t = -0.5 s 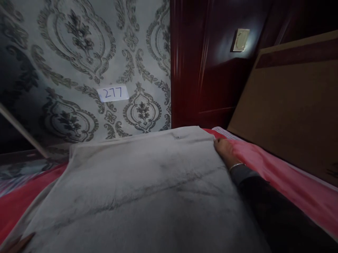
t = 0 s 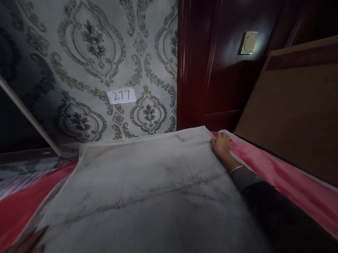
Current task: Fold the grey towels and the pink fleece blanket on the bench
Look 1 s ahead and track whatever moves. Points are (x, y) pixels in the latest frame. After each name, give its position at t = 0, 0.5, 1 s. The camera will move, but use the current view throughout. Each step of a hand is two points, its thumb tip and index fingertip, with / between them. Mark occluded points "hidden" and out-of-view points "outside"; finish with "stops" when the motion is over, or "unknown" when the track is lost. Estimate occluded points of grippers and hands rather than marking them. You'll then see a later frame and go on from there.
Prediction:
grey towel: (153, 193) (147, 197) (150, 225)
right hand: (213, 139)/(213, 135) (176, 154)/(174, 148) (211, 178)/(209, 167)

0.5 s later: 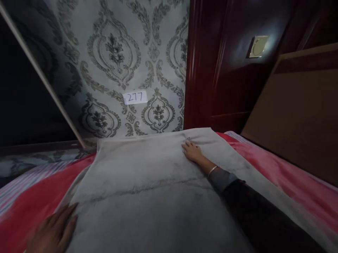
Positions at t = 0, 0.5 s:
grey towel: (156, 188) (158, 211)
left hand: (73, 220)/(77, 206) (85, 216)/(88, 199)
right hand: (183, 151)/(181, 146) (216, 174)/(214, 165)

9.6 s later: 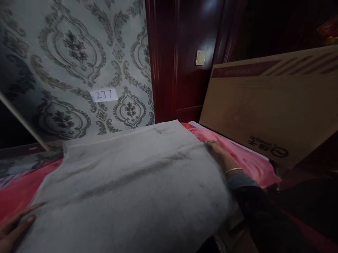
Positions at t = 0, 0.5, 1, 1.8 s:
grey towel: (135, 190) (139, 187) (149, 190) (141, 193)

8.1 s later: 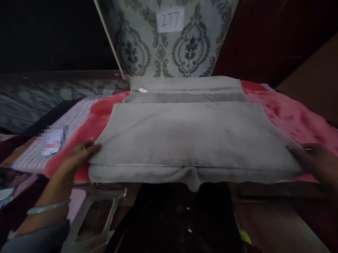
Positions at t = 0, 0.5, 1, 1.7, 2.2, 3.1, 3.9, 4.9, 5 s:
grey towel: (187, 130) (170, 127) (182, 124) (183, 119) stops
right hand: (292, 144)/(296, 149) (291, 139)/(292, 143) (245, 128)/(249, 118) (222, 112)/(220, 105) (254, 121)/(253, 113) (228, 113)/(226, 106) (216, 113)/(214, 108) (238, 108)/(238, 104) (244, 107)/(243, 104)

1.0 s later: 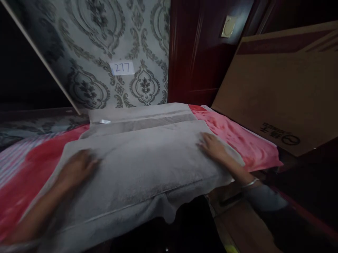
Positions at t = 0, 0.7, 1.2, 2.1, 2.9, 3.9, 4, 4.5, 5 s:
grey towel: (145, 155) (145, 149) (145, 149) (145, 149) (145, 149) (145, 149) (145, 149) (147, 155) (154, 156)
left hand: (106, 158)/(103, 150) (136, 154)/(136, 144) (136, 152)/(134, 143) (131, 152)/(127, 144) (116, 150)/(113, 143) (83, 145)/(78, 141) (82, 144)/(77, 141) (86, 144)/(82, 141) (70, 189)/(72, 174)
right hand: (199, 144)/(200, 135) (181, 134)/(179, 128) (204, 137)/(203, 130) (186, 134)/(184, 128) (177, 135)/(176, 130) (192, 128)/(192, 124) (195, 127)/(195, 123) (185, 148)/(183, 139) (188, 150)/(186, 142)

